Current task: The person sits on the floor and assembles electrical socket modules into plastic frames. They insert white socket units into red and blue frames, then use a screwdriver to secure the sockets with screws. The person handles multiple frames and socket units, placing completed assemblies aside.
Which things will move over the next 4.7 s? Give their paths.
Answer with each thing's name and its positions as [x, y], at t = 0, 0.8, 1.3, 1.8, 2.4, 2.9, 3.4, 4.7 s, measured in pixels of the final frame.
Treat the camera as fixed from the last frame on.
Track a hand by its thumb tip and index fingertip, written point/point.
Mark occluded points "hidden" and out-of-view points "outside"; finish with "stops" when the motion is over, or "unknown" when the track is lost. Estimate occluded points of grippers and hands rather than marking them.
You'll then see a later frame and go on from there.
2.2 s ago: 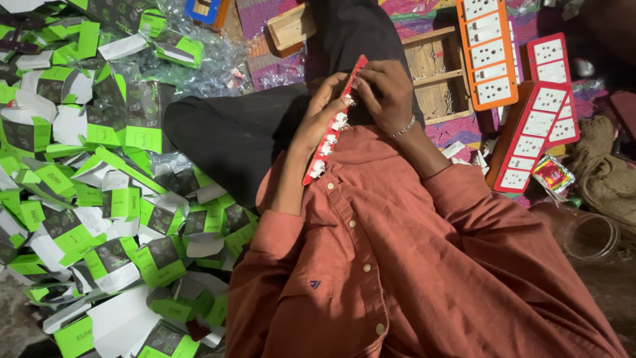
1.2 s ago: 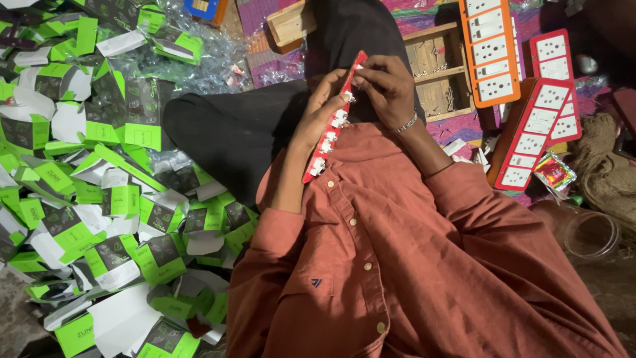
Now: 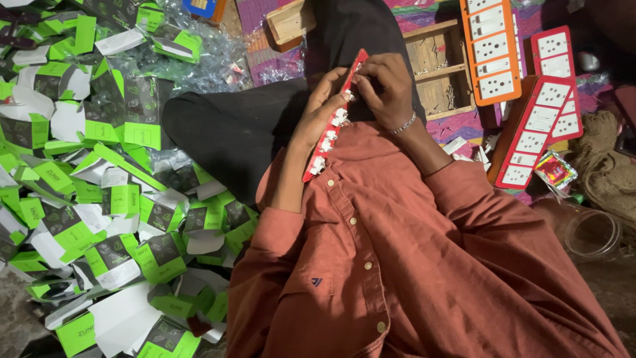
red faceplate with white sockets: [335, 116] [335, 119] [335, 120] [336, 120] [335, 120] [336, 121] [336, 122] [309, 91]
left hand: [347, 95]/[350, 71] [347, 98]/[350, 74] [348, 99]/[350, 76] [348, 100]/[352, 76] [348, 99]/[350, 76] [348, 100]/[350, 77] [349, 102]/[351, 78] [295, 102]/[317, 84]
right hand: [357, 77]/[362, 72] [362, 72]/[365, 70] [364, 71]/[366, 68] [363, 70]/[369, 72] [360, 73]/[368, 73] [359, 74]/[369, 72] [359, 73]/[368, 72] [384, 54]/[377, 61]

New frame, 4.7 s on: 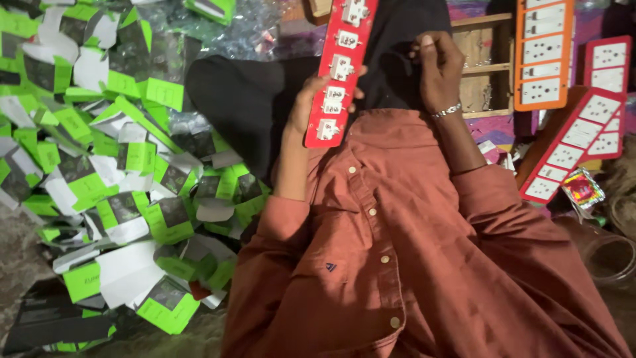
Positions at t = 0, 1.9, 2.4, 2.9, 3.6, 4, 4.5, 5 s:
red faceplate with white sockets: [341, 68] [285, 65] [242, 80] [270, 99] [331, 109] [360, 89] [364, 89] [373, 94]
wooden box with orange sides: [319, 9] [319, 9] outside outside [374, 67] [375, 98] [373, 97] [378, 99]
left hand: [325, 78]/[350, 61] [306, 91]/[279, 38] [274, 100]/[229, 65] [299, 122]/[251, 89] [346, 143]/[327, 79] [370, 127]/[361, 59] [345, 93]/[315, 56] [328, 75]/[326, 83]

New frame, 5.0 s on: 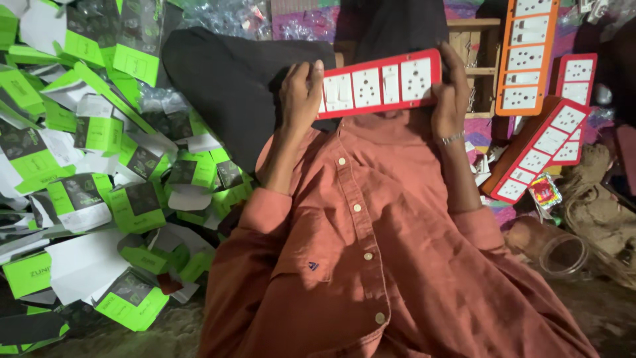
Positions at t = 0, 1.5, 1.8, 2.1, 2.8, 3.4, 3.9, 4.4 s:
red faceplate with white sockets: [367, 87] [388, 121] [450, 111] [535, 155] [502, 163] stops
wooden box with orange sides: [368, 92] [371, 99] [436, 80] [527, 132] [463, 181] hidden hidden hidden
left hand: [319, 62]/[315, 70] [276, 96]/[307, 95] [280, 92]/[303, 94] [291, 86]/[308, 92] [302, 80]/[313, 86] [416, 162]/[420, 141] unknown
right hand: [441, 86]/[446, 44] [460, 85]/[453, 89] [515, 102]/[492, 94] outside/[618, 117] [492, 128]/[497, 127] [405, 128]/[406, 125] [399, 108]/[411, 118] outside

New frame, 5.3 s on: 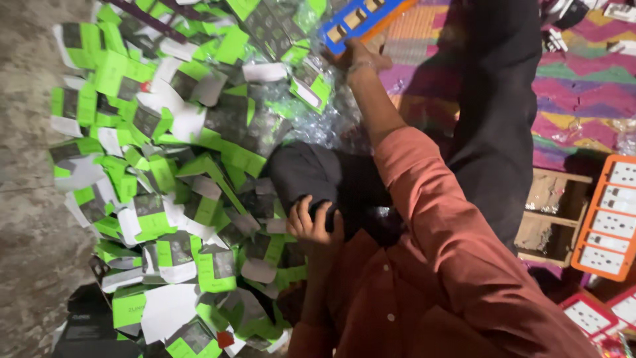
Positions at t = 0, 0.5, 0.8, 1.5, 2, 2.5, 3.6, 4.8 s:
blue plastic frame: [366, 12] [381, 17] [399, 71] [471, 230] [411, 135] [428, 153] [442, 157] [450, 215]
wooden box with orange sides: [383, 24] [385, 37] [407, 81] [472, 212] [410, 136] [428, 167] [400, 158] [444, 193]
left hand: [336, 211]/[327, 203] [334, 214]/[326, 203] [352, 216]/[327, 194] [395, 209]/[377, 180] [372, 124]/[351, 101] [405, 128]/[386, 102] [404, 141]/[383, 104] [359, 189]/[374, 164]
right hand: [343, 24]/[370, 38] [366, 35]/[365, 39] [386, 95]/[381, 81] [414, 229]/[411, 208] [410, 196]/[406, 185] [414, 170]/[416, 154] [406, 153]/[411, 135] [384, 254]/[387, 232]

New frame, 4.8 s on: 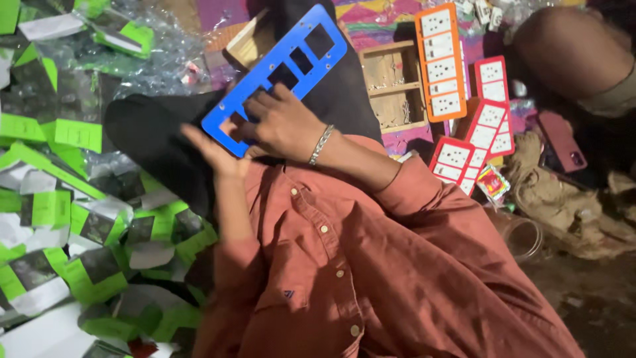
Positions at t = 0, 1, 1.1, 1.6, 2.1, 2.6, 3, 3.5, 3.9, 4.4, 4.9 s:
red faceplate with white sockets: [447, 171] [447, 171] [447, 171] [447, 171] [447, 171] [460, 205] [466, 213] stops
blue plastic frame: [275, 81] [285, 105] [282, 105] [286, 109] [281, 111] [274, 116] [272, 120] [295, 119] [304, 109] [306, 110] [280, 100]
white socket unit: hidden hidden hidden hidden hidden [419, 187] [421, 187] [387, 135] [262, 147] [267, 144] [244, 145]
left hand: [211, 115]/[225, 93] [234, 142]/[253, 126] [230, 143]/[254, 128] [232, 142]/[263, 134] [227, 145]/[258, 140] [224, 148]/[253, 143] [226, 148]/[255, 144] [228, 154]/[254, 141] [231, 138]/[261, 112] [269, 140]/[268, 119] [227, 138]/[233, 117]
right hand: [250, 160]/[243, 135] [389, 160]/[389, 146] [398, 166]/[400, 151] [403, 184]/[398, 155] [387, 179]/[380, 154] [435, 211]/[436, 181] [423, 191]/[423, 168] [383, 158]/[395, 127] [278, 167]/[281, 139] [281, 159]/[289, 142] [397, 103]/[399, 99]

